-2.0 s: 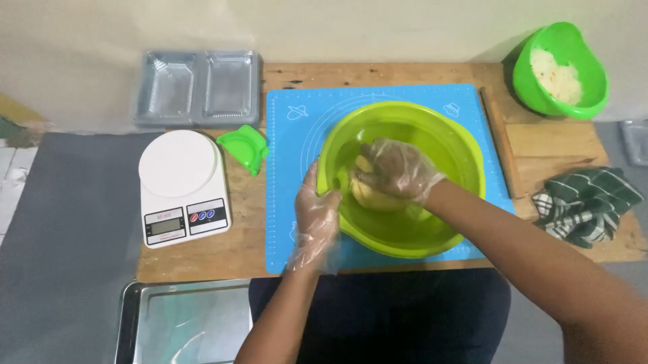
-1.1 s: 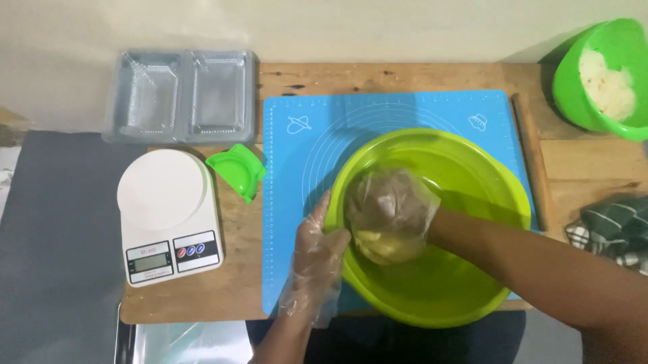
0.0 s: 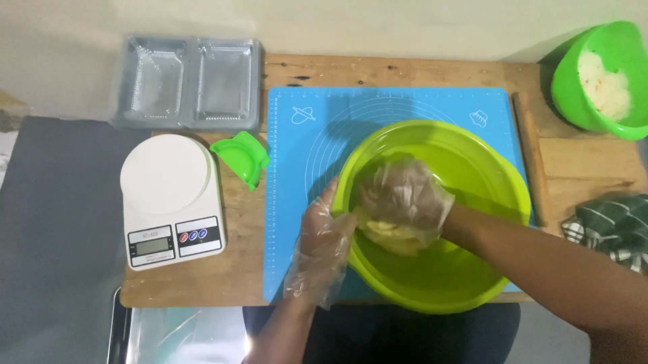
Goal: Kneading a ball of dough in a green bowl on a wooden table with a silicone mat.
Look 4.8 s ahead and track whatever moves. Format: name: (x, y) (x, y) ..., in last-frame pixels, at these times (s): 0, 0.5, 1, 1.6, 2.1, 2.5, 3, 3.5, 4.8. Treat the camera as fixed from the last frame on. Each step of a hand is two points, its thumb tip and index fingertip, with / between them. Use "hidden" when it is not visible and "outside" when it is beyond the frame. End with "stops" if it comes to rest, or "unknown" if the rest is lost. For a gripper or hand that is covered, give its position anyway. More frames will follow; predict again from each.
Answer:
yellow dough ball: (392, 222) (413, 226) (396, 196) (407, 206) (388, 186) (403, 220) (384, 200) (402, 209) (406, 219)
large lime-green mixing bowl: (430, 216) (430, 213) (431, 211) (434, 205) (434, 200) (433, 204) (435, 207) (428, 200) (425, 207)
left hand: (350, 228)/(345, 186) (359, 219)/(354, 173) (355, 226)/(352, 180) (370, 226)/(363, 168) (357, 223)/(353, 173) (370, 219)/(358, 173) (364, 222)/(356, 181) (364, 225)/(354, 173) (353, 234)/(345, 178)
right hand: (354, 224)/(342, 195) (408, 260)/(380, 214) (360, 199)/(362, 173) (386, 212)/(386, 173) (377, 215)/(384, 168) (400, 259)/(402, 189) (379, 144)/(388, 144) (414, 215)/(391, 183) (412, 229)/(380, 186)

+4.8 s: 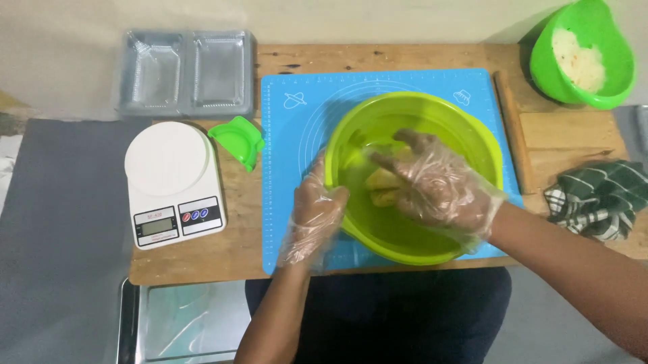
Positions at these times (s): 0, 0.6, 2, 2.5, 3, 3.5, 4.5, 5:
yellow dough ball: (392, 184) (374, 171) (389, 156) (397, 157) (388, 165) (386, 133) (376, 201) (377, 151)
large lime-green mixing bowl: (413, 178) (407, 172) (393, 161) (393, 161) (393, 161) (389, 116) (389, 170) (389, 166)
left hand: (343, 199)/(334, 150) (342, 193)/(322, 151) (319, 182)/(312, 154) (305, 187)/(298, 164) (305, 187)/(291, 162) (319, 135)/(289, 131) (330, 170)/(316, 163) (335, 171)/(315, 147)
right hand: (398, 193)/(367, 155) (351, 157)/(369, 154) (381, 152)/(372, 148) (407, 173)/(373, 158) (364, 184)/(376, 179) (392, 151)/(385, 122) (346, 198)/(366, 198) (385, 153)/(366, 142)

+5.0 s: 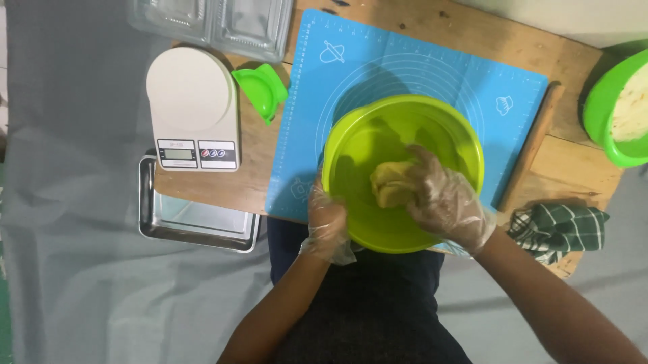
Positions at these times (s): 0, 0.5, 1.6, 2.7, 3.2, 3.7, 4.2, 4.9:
yellow dough ball: (396, 184) (373, 177) (384, 180) (370, 179) (385, 192) (356, 171) (377, 191) (383, 169)
left hand: (354, 190)/(343, 157) (353, 193)/(345, 159) (351, 201)/(351, 172) (350, 180)/(348, 167) (340, 207)/(343, 177) (346, 196)/(334, 167) (341, 191)/(336, 171) (342, 177)/(327, 157)
right hand: (402, 188)/(390, 173) (358, 185)/(350, 160) (373, 189)/(385, 172) (344, 181)/(358, 162) (396, 212)/(393, 186) (338, 183)/(357, 164) (390, 212)/(384, 187) (370, 157)/(380, 147)

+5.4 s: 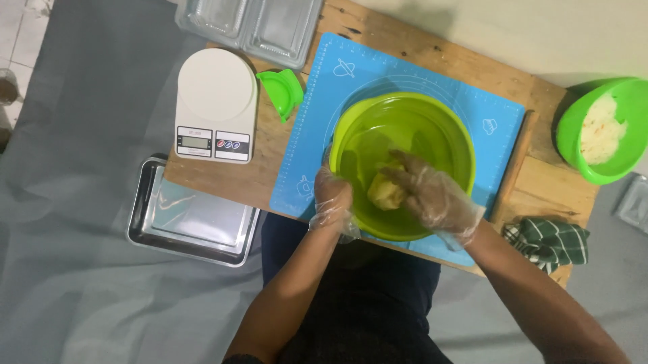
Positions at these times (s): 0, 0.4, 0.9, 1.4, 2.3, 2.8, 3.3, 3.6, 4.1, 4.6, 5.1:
yellow dough ball: (389, 189) (376, 174) (379, 178) (366, 169) (392, 172) (377, 168) (385, 181) (384, 192) (379, 175) (397, 183) (387, 176)
large lime-green mixing bowl: (402, 167) (400, 164) (403, 169) (401, 163) (406, 169) (409, 165) (411, 174) stops
left hand: (361, 163)/(339, 146) (360, 165)/(347, 145) (359, 170)/(357, 157) (356, 164)/(354, 145) (365, 172)/(360, 160) (360, 175)/(362, 154) (361, 170)/(362, 162) (367, 166)/(362, 159) (364, 164)/(362, 156) (360, 181)/(362, 161) (368, 161)/(369, 154)
right hand: (397, 195)/(378, 165) (372, 157)/(378, 153) (398, 176)/(390, 141) (359, 183)/(350, 152) (405, 178)/(400, 151) (363, 170)/(379, 166) (409, 183)/(407, 144) (375, 207)/(368, 163) (381, 155)/(397, 145) (412, 190)/(402, 143) (374, 128)/(389, 138)

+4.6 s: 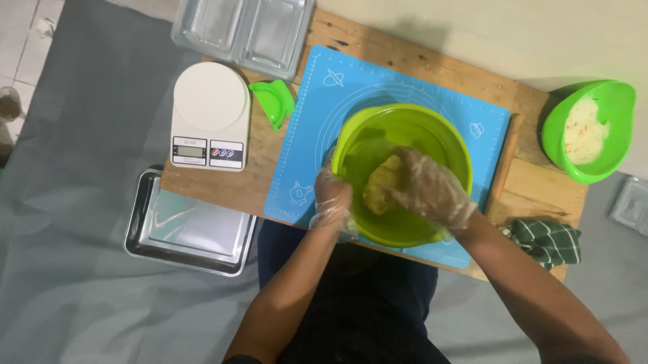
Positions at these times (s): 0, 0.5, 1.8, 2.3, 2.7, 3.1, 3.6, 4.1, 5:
yellow dough ball: (387, 184) (379, 179) (389, 181) (405, 192) (404, 182) (405, 183) (389, 196) (375, 180) (370, 164)
left hand: (351, 183)/(352, 165) (357, 163)/(358, 157) (349, 178)/(357, 157) (348, 181)/(351, 158) (354, 176)/(355, 154) (353, 174)/(354, 161) (361, 172)/(352, 157) (347, 175)/(350, 151) (353, 158)/(353, 151)
right hand: (402, 191)/(390, 145) (364, 133)/(379, 143) (375, 155)/(396, 155) (407, 202)/(417, 171) (381, 204)/(375, 172) (395, 178)/(400, 155) (381, 216)/(369, 176) (363, 155)/(375, 153) (347, 176)/(351, 153)

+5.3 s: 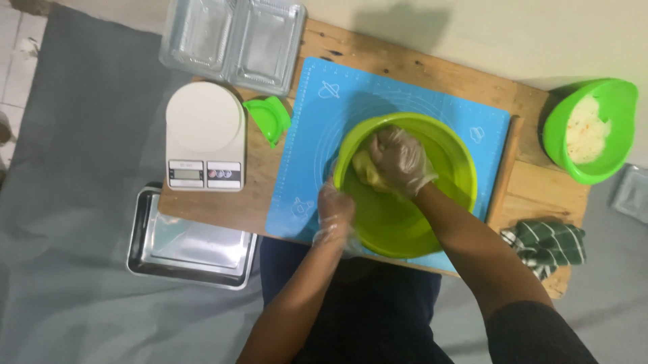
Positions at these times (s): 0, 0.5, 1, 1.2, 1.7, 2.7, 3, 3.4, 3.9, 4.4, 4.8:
yellow dough ball: (377, 167) (384, 210) (372, 192) (374, 181) (378, 181) (395, 184) (391, 207) (377, 195) (376, 183) (377, 161) (384, 169)
large lime-green mixing bowl: (405, 185) (403, 189) (402, 181) (400, 179) (405, 183) (401, 183) (402, 182) (396, 175) (399, 180) stops
left hand: (349, 199)/(355, 178) (359, 192)/(358, 180) (349, 199)/(353, 169) (344, 199)/(350, 166) (357, 189)/(356, 177) (353, 190)/(344, 167) (356, 199)/(352, 172) (353, 196)/(347, 169) (358, 174)/(351, 171) (352, 187)/(346, 167) (350, 179)/(343, 165)
right hand: (369, 141)/(378, 148) (396, 223)/(395, 189) (344, 183)/(372, 180) (369, 151)/(377, 155) (403, 188)/(396, 160) (406, 160)/(405, 146) (404, 215)/(380, 171) (360, 181)/(382, 175) (403, 177)/(398, 150) (359, 172)/(371, 138) (374, 142)/(382, 150)

